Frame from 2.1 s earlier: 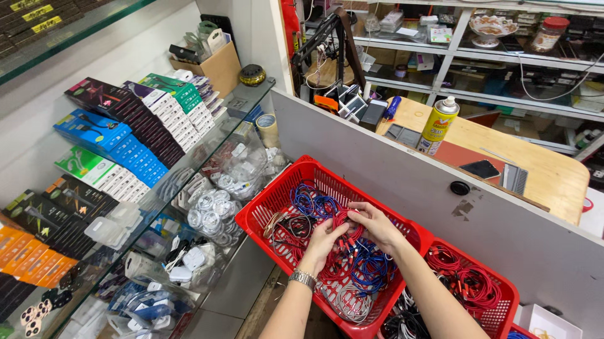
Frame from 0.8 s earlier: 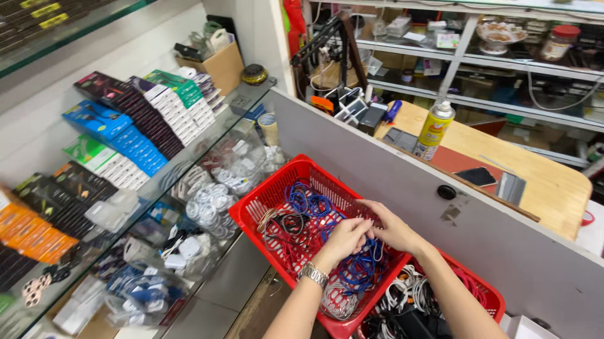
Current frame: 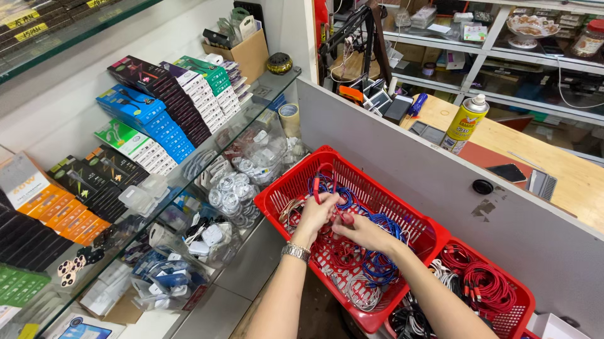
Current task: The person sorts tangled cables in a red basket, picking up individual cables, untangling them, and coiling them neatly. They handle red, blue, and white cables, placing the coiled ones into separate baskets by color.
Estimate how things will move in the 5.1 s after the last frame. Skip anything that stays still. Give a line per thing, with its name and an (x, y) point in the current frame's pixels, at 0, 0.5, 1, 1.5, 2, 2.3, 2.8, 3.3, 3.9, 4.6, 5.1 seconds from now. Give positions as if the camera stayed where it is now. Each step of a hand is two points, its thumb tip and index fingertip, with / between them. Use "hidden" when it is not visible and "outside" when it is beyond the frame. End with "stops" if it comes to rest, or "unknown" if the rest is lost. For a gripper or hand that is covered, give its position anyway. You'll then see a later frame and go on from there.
red charging cable: (329, 196) (326, 203) (337, 191) (336, 187) (317, 191) (381, 183) (339, 186) (317, 197) (344, 182) (335, 198) (317, 206)
left hand: (336, 195)/(340, 203) (333, 209)/(337, 217) (290, 187)/(297, 201) (345, 193)/(353, 196) (277, 177)/(287, 178) (305, 185)/(309, 198) (319, 172)/(324, 184) (247, 168)/(259, 164) (312, 187)/(322, 196) (321, 200)/(325, 216) (321, 205)/(317, 212)
right hand: (335, 226)/(336, 232) (345, 201)/(350, 203) (389, 190)/(398, 192) (339, 217)/(346, 219) (382, 215)/(385, 220) (430, 199)/(422, 206) (366, 201)/(363, 206) (385, 223)/(393, 232) (380, 191)/(371, 193) (366, 189)/(359, 194) (333, 222)/(327, 230)

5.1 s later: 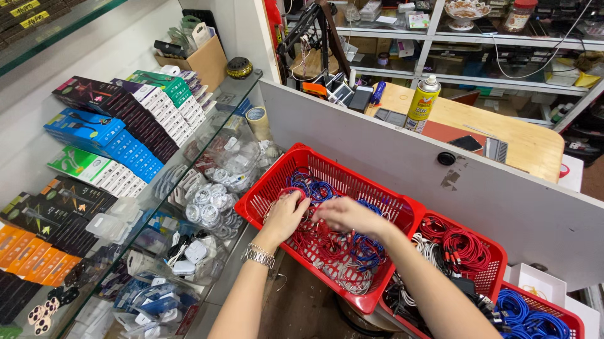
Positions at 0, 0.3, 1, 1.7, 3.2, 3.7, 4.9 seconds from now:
red charging cable: (302, 201) (311, 202) (315, 202) (318, 198) (330, 202) (374, 211) (491, 272)
left hand: (306, 199)/(303, 207) (293, 189)/(301, 201) (301, 186)/(302, 203) (310, 193)/(309, 210) (323, 192)/(328, 206) (364, 208)/(372, 206) (492, 274)/(492, 260)
right hand: (320, 213)/(316, 223) (330, 202)/(325, 206) (342, 196)/(336, 197) (350, 185)/(346, 183) (333, 207)/(328, 186) (371, 210)/(366, 207) (500, 270)/(497, 263)

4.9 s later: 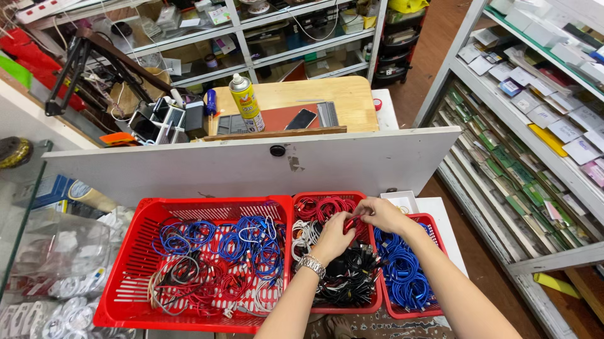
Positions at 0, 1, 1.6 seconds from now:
left hand: (354, 227)/(350, 216) (299, 201)/(301, 199) (240, 225)/(244, 223)
right hand: (360, 218)/(357, 213) (309, 198)/(307, 193) (249, 225)/(246, 219)

